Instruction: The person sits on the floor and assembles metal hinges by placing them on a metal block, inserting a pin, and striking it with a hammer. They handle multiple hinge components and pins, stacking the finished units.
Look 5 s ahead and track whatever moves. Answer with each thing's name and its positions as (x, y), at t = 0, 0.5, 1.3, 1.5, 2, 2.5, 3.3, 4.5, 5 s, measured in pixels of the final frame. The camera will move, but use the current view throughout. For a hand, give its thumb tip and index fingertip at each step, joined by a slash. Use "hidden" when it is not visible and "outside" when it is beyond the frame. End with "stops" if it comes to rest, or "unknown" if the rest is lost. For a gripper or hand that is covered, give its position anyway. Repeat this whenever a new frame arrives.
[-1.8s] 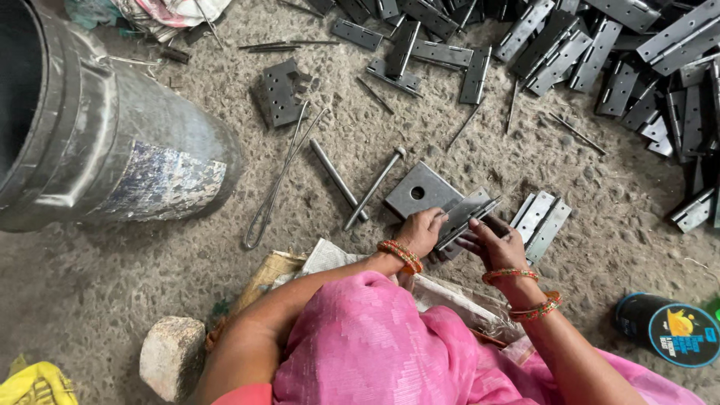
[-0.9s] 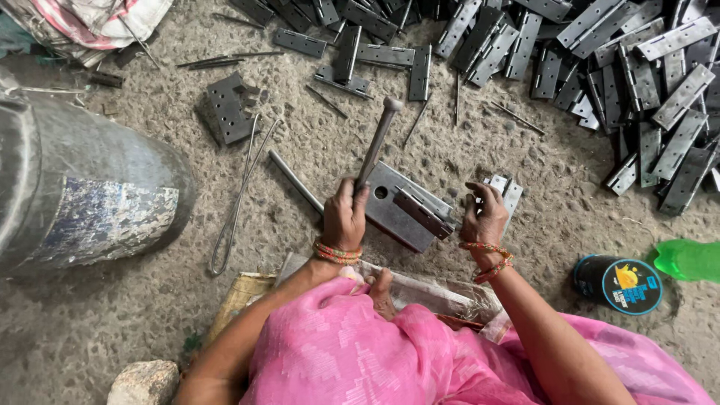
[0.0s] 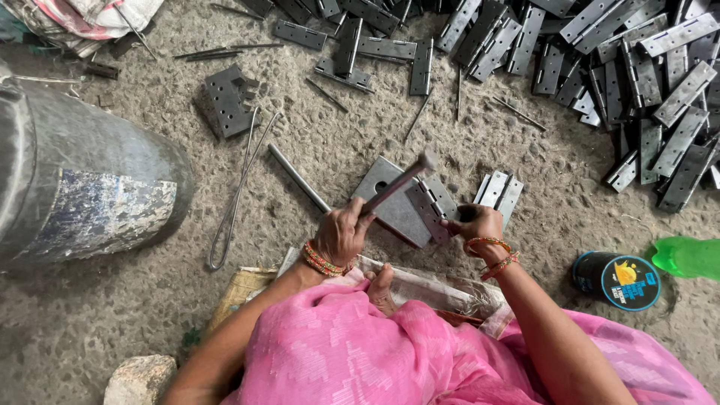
dark steel hinge: (433, 208) (443, 204) (419, 171) (423, 169) (417, 174) (419, 176) (416, 182) (475, 202) (475, 202)
bolt-shaped steel hammer: (394, 188) (402, 206) (373, 189) (366, 174) (403, 136) (367, 42) (416, 152) (345, 193) (345, 193)
left hand: (371, 211)/(361, 212) (376, 226)/(362, 226) (361, 209)/(350, 212) (358, 195)/(347, 200) (378, 182)/(374, 153) (350, 133)/(343, 97) (389, 185)/(386, 161) (342, 193)/(335, 194) (338, 106)/(326, 110)
right hand: (442, 220)/(456, 213) (445, 220)/(463, 214) (420, 160)/(422, 147) (423, 163)/(428, 153) (414, 169)/(416, 160) (415, 170)/(416, 163) (411, 176)/(411, 168) (511, 182)/(519, 169) (502, 230)/(499, 217)

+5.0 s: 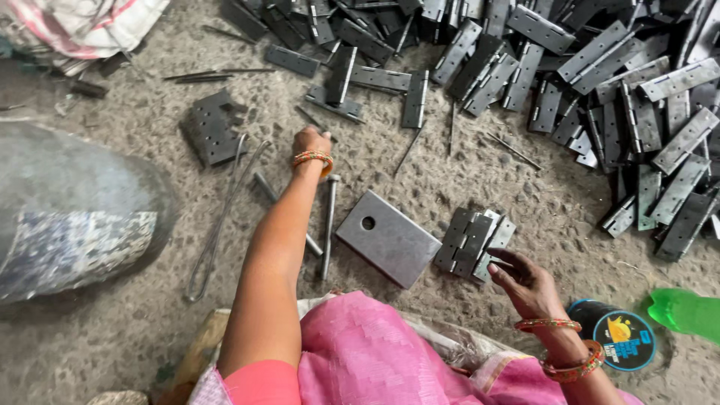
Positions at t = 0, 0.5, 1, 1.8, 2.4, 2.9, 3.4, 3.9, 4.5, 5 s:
long bent wire hook: (225, 219) (225, 219) (225, 219) (225, 219) (225, 219) (225, 219) (225, 219) (225, 219) (232, 193) (269, 126)
thin metal pin: (314, 121) (347, 146) (413, 145) (450, 116) (494, 145) (520, 165) (482, 143) hidden hidden hidden
thin metal pin: (407, 152) (407, 152) (417, 142) (453, 116) (499, 145) (521, 165) (482, 142) hidden hidden hidden
thin metal pin: (452, 129) (452, 129) (452, 129) (452, 129) (493, 146) (520, 165) (482, 142) hidden hidden hidden
thin metal pin: (514, 152) (514, 152) (514, 152) (514, 152) (514, 152) (522, 165) (482, 142) hidden hidden hidden
left hand: (331, 131)/(319, 134) (339, 139)/(336, 136) (395, 168)/(387, 152) (431, 151)/(421, 134) (456, 163)/(460, 155) (496, 157)/(504, 144) (463, 155)/(460, 157) (218, 105)/(189, 94) (223, 254)/(207, 242) (256, 194)/(232, 153)
right hand: (492, 269)/(491, 253) (490, 265)/(488, 251) (479, 266)/(478, 251) (471, 264)/(468, 248) (463, 262)/(460, 247) (484, 255)/(478, 242) (500, 245)/(492, 235) (486, 245)/(480, 236) (460, 249)/(460, 236) (442, 248)/(441, 233)

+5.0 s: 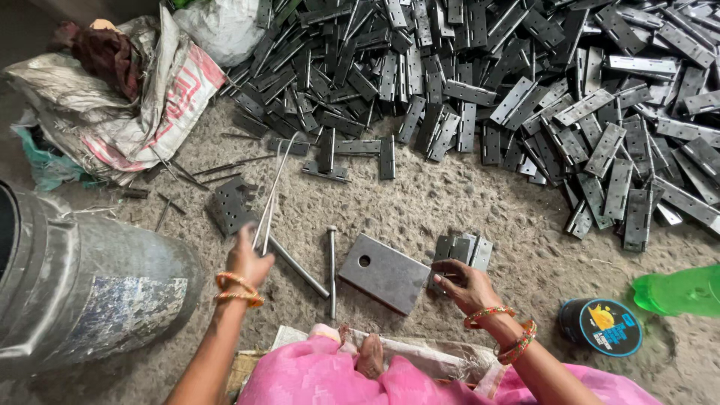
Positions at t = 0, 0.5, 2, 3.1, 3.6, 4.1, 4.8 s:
long bent wire hook: (273, 194) (375, 132) (353, 147) (374, 134) (330, 199) (386, 111) (332, 186)
left hand: (269, 256)/(247, 225) (339, 178)/(354, 149) (320, 216)/(323, 178) (350, 204)/(353, 164) (309, 278)/(307, 240) (370, 170)/(373, 136) (311, 248)/(312, 210)

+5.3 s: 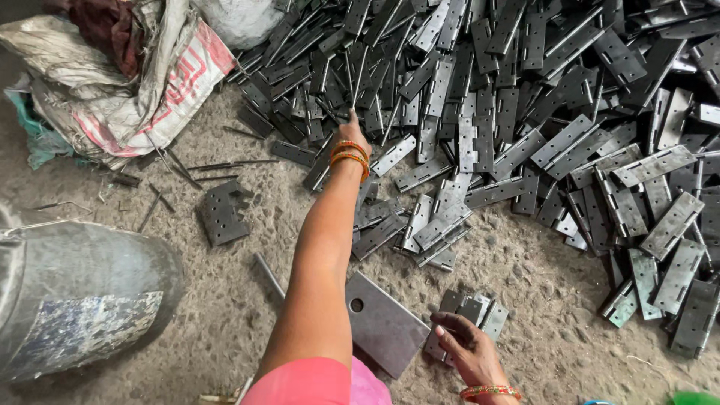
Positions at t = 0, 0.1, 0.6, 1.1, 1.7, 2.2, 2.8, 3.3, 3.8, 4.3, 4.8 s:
long bent wire hook: (356, 81) (355, 92) (356, 208) (320, 80) (349, 156) (307, 175) (295, 102) (319, 185) (349, 94) (392, 194) (338, 115)
left hand: (358, 144)/(349, 107) (356, 156)/(347, 117) (332, 278)/(340, 236) (313, 139)/(310, 104) (331, 228)/(335, 184) (296, 239)/(292, 194) (304, 150)/(293, 127) (314, 252)/(310, 210) (351, 143)/(348, 112) (348, 260)/(362, 214) (330, 175)/(329, 137)

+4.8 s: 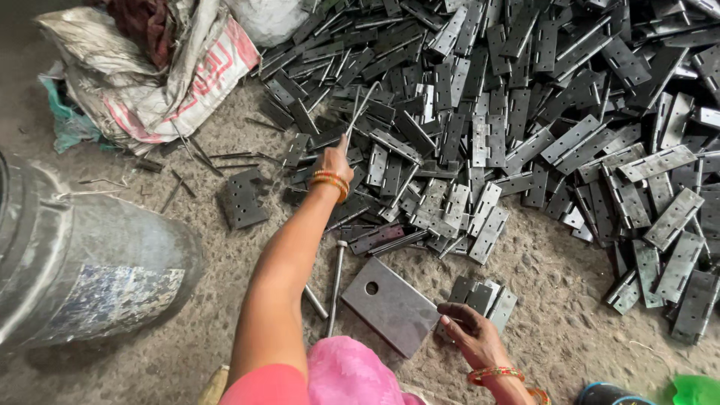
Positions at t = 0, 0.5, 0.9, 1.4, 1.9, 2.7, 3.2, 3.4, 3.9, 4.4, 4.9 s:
long bent wire hook: (358, 110) (380, 156) (375, 216) (246, 223) (265, 263) stops
left hand: (345, 169)/(346, 133) (349, 218)/(362, 178) (336, 279)/(346, 235) (245, 272)/(236, 236) (213, 255)/(214, 255) (386, 323)/(387, 306) (353, 323)/(352, 304) (352, 329)/(350, 311) (394, 369)/(394, 358) (383, 260)/(381, 248) (395, 247)/(396, 241)
right hand: (444, 317)/(441, 306) (441, 315)/(438, 305) (437, 306)/(437, 294) (457, 308)/(459, 294) (328, 397)/(315, 367) (335, 382)/(328, 359) outside/(322, 389) outside/(323, 393) outside (440, 332)/(434, 326) (432, 330)/(426, 323)

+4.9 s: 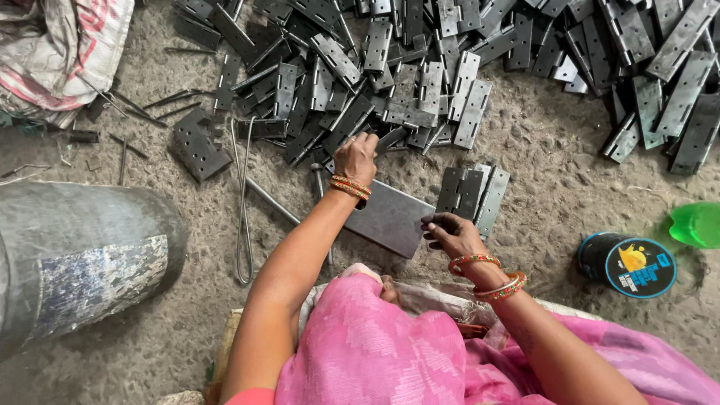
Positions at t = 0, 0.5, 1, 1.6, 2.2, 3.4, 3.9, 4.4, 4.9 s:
dark steel hinge: (388, 141) (394, 138) (393, 139) (374, 176) (387, 204) (457, 204) (476, 199) stops
dark steel hinge: hidden hidden hidden (347, 130) (347, 130) (347, 130) (347, 130) (357, 146) (385, 169)
left hand: (374, 151)/(374, 144) (387, 142)/(389, 131) (380, 145)/(384, 141) (381, 165)/(379, 158) (378, 212)/(379, 206) (421, 204)/(415, 208) (356, 132)/(350, 106) (344, 148)/(351, 140) (354, 182)/(364, 160)
right hand: (427, 222)/(421, 218) (431, 225)/(425, 220) (433, 224)/(426, 220) (428, 220)/(422, 216) (420, 238)/(417, 232) (474, 199)/(471, 192) (503, 187)/(512, 172) (479, 195)/(485, 178) (438, 215)/(436, 202)

